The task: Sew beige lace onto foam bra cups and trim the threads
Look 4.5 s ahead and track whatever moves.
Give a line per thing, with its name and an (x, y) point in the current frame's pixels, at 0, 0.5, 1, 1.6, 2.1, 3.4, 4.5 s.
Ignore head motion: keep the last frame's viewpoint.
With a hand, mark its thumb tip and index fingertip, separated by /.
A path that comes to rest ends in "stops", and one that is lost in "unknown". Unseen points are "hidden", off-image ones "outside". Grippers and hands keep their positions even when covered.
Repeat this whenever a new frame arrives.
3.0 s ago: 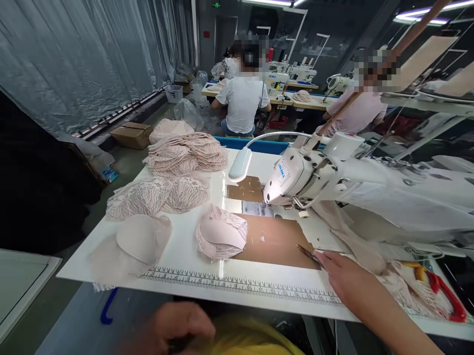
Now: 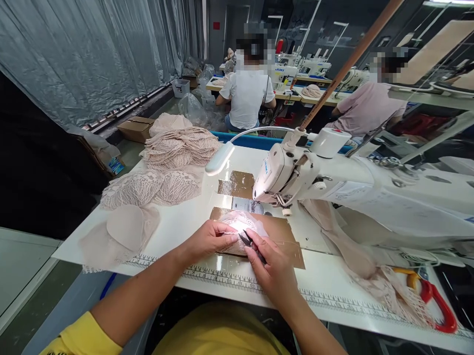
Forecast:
left hand: (241, 237)/(244, 243) (242, 238)/(243, 244) (241, 238)/(245, 243) (241, 239)/(247, 242) (241, 240)/(247, 245) (238, 242)/(238, 232) (239, 246)/(240, 241)

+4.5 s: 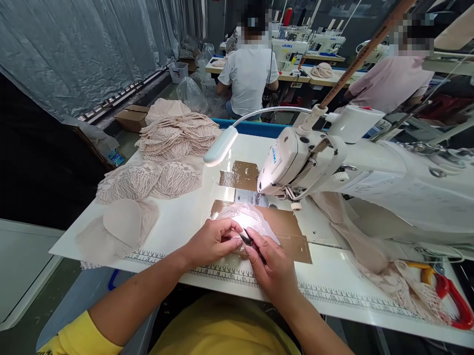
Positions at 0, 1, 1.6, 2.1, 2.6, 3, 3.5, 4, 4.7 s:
beige foam bra cup with lace: (246, 226) (246, 227) (245, 228) (245, 233) (242, 233) (246, 235) (249, 253) (238, 262) (237, 251)
black thread snips: (253, 245) (287, 267) (263, 247) (283, 257) (295, 250) (303, 244) (338, 249) stops
left hand: (242, 242)/(243, 237) (239, 240)/(244, 239) (238, 252)/(244, 239) (244, 250)/(240, 255) (242, 250)/(237, 256) (245, 266)/(245, 265) (244, 255)/(253, 253) (237, 255)/(235, 241) (234, 251)/(235, 228)
right hand: (250, 247)/(246, 227) (268, 273)/(270, 285) (251, 242)/(248, 242) (264, 246)/(264, 252) unknown

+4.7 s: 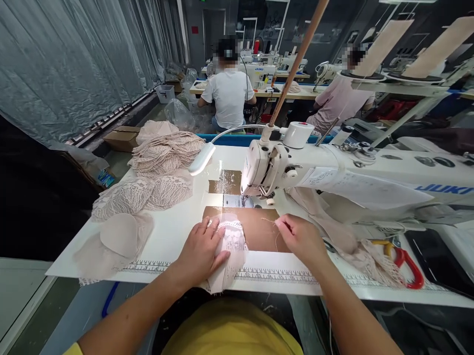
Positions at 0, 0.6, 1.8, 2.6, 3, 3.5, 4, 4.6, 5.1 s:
beige foam bra cup with lace: (228, 249) (226, 244) (231, 237) (232, 233) (232, 232) (232, 230) (225, 222) (219, 209) (217, 203)
left hand: (226, 250)/(225, 229) (225, 238)/(223, 219) (240, 232)/(243, 215) (239, 214)/(244, 207) (238, 215)/(244, 205) (238, 220)/(246, 210) (229, 215)/(243, 206) (235, 219)/(245, 216) (239, 215)/(244, 214)
right hand: (278, 223)/(278, 232) (256, 254)/(245, 242) (265, 217)/(255, 215) (256, 218)/(245, 213) (255, 217)/(245, 213) (253, 219)/(246, 219) (253, 217)/(243, 211) (255, 225)/(246, 224) (254, 221)/(244, 216)

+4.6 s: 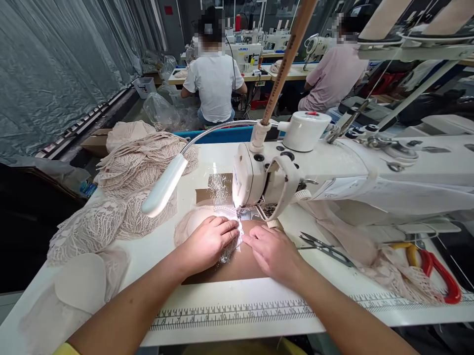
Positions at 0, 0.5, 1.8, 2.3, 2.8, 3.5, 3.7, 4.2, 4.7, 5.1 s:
beige foam bra cup with lace: (209, 229) (207, 221) (210, 223) (222, 255) (219, 254) (218, 234) (217, 233) (217, 228) (215, 221) (213, 218)
left hand: (230, 241)/(241, 234) (233, 236)/(240, 231) (226, 230)/(232, 221) (237, 247)/(235, 243) (233, 247)/(239, 233) (226, 236)/(238, 225) (228, 238)/(238, 226) (229, 240)/(241, 224) (234, 234)/(241, 226) (231, 229)/(240, 219)
right hand: (255, 244)/(243, 242) (252, 238)/(240, 233) (254, 232)/(239, 227) (255, 233)/(240, 230) (253, 236)/(240, 232) (252, 236)/(239, 227) (250, 240)/(239, 237) (253, 235)/(240, 227) (253, 235)/(240, 224) (252, 235)/(238, 224)

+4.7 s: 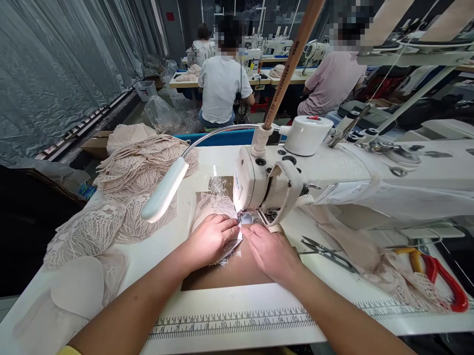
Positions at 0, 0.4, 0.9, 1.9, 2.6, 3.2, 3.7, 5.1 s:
beige foam bra cup with lace: (216, 225) (214, 221) (213, 220) (214, 218) (214, 220) (212, 218) (209, 217) (203, 211)
left hand: (234, 238)/(242, 229) (232, 233)/(241, 223) (235, 244)/(242, 234) (231, 244)/(242, 236) (232, 245)/(239, 240) (234, 241)/(240, 238) (235, 238)/(241, 229) (230, 231)/(239, 223)
right hand: (254, 239)/(240, 227) (253, 239)/(238, 227) (253, 236)/(240, 226) (255, 244)/(240, 243) (255, 237)/(240, 228) (251, 243)/(239, 240) (254, 238)/(240, 231) (255, 236)/(240, 229)

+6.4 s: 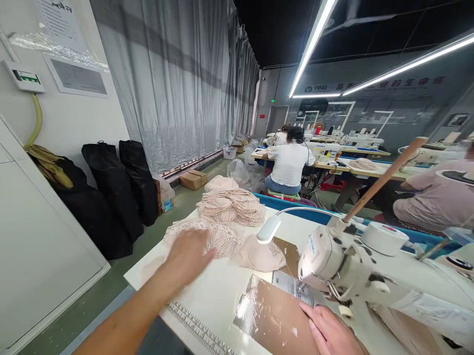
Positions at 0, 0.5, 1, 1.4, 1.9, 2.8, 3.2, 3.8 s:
beige foam bra cup with lace: (154, 270) (213, 347) (273, 333) (272, 344) (277, 342) (263, 322) (263, 318) (261, 310)
left hand: (213, 250)/(210, 237) (222, 323)/(221, 309) (273, 316)/(263, 300) (292, 310)/(279, 302) (298, 315)/(292, 321) (286, 304)/(303, 296) (293, 319)/(300, 312) (290, 305)/(300, 301)
right hand: (312, 319)/(297, 306) (316, 318)/(301, 306) (317, 326)/(313, 338) (308, 337)/(301, 338) (311, 331)/(306, 336) (310, 319)/(300, 303) (322, 322)/(302, 307) (318, 323)/(297, 301)

